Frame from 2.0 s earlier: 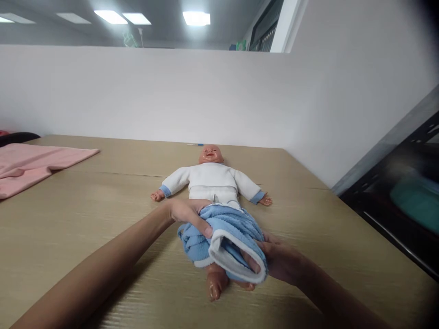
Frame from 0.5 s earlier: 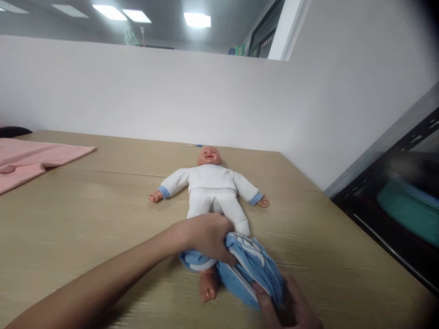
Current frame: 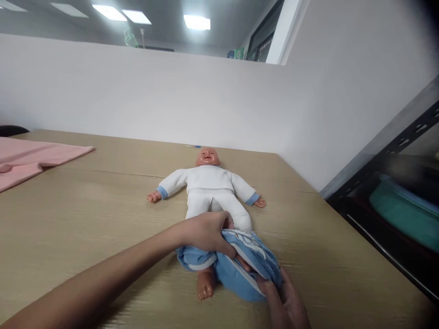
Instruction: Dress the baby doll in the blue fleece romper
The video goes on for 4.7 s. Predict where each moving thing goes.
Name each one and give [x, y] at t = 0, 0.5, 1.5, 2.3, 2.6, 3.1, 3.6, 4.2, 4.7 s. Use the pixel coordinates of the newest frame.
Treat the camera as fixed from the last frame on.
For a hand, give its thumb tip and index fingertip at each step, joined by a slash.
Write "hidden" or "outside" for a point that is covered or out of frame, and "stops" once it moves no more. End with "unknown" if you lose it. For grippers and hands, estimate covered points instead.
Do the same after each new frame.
blue fleece romper: [237, 265] [234, 260] [223, 239] [218, 230] [220, 233] [216, 221] [216, 217] stops
left hand: [234, 259]/[231, 232] [231, 254]/[237, 225] [205, 238]/[207, 222] [198, 217]/[199, 208] [205, 229]/[198, 227] [193, 188]/[193, 193] [191, 194]/[192, 196] [201, 186]/[195, 192] [193, 192]/[193, 195]
right hand: [258, 270]/[252, 253] [251, 263]/[257, 247] unknown

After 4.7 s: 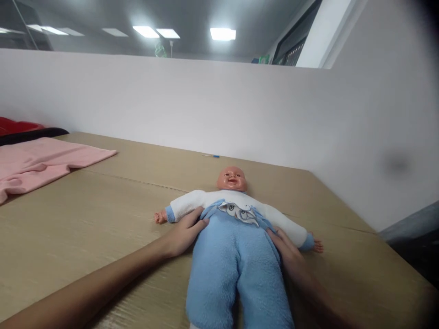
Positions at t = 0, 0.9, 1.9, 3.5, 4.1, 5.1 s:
blue fleece romper: [237, 253] [241, 253] [233, 253] [229, 242] stops
left hand: [210, 219]/[209, 220] [206, 208]/[209, 208] [205, 205]/[206, 210] [198, 201]/[200, 203] [200, 215]/[202, 211] [202, 190]/[198, 193]
right hand: [266, 226]/[262, 230] [272, 224]/[262, 222] [269, 223]/[266, 220] [197, 200]/[189, 198] [210, 187]/[201, 180] [214, 189]/[216, 199]

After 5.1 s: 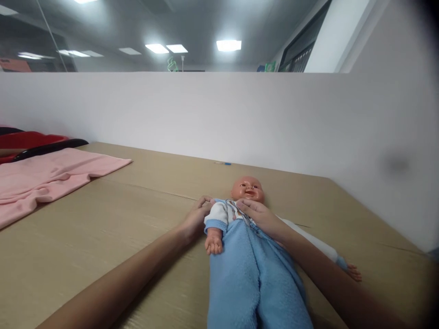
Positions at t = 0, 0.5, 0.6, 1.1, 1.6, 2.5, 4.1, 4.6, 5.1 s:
blue fleece romper: [252, 260] [257, 263] [257, 263] [255, 264] [255, 265] [253, 273] [252, 276] [251, 273] [250, 272]
baby doll: [250, 233] [254, 233] [255, 234] [253, 234] [253, 235] [251, 240] [250, 244] [250, 242] [249, 241]
right hand: [235, 201]/[235, 211] [242, 200]/[239, 209] [244, 199]/[240, 207] [246, 224]/[241, 208] [263, 203]/[269, 216] [331, 258]/[334, 238] [292, 223]/[293, 233] [251, 199]/[250, 206] unknown

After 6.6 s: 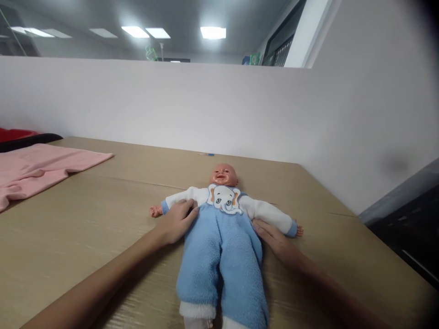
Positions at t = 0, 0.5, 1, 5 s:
left hand: [199, 207]/[193, 215] [202, 208]/[194, 215] [194, 205]/[196, 205] unknown
right hand: [252, 223]/[255, 235] [265, 212]/[263, 218] [254, 219]/[257, 216] unknown

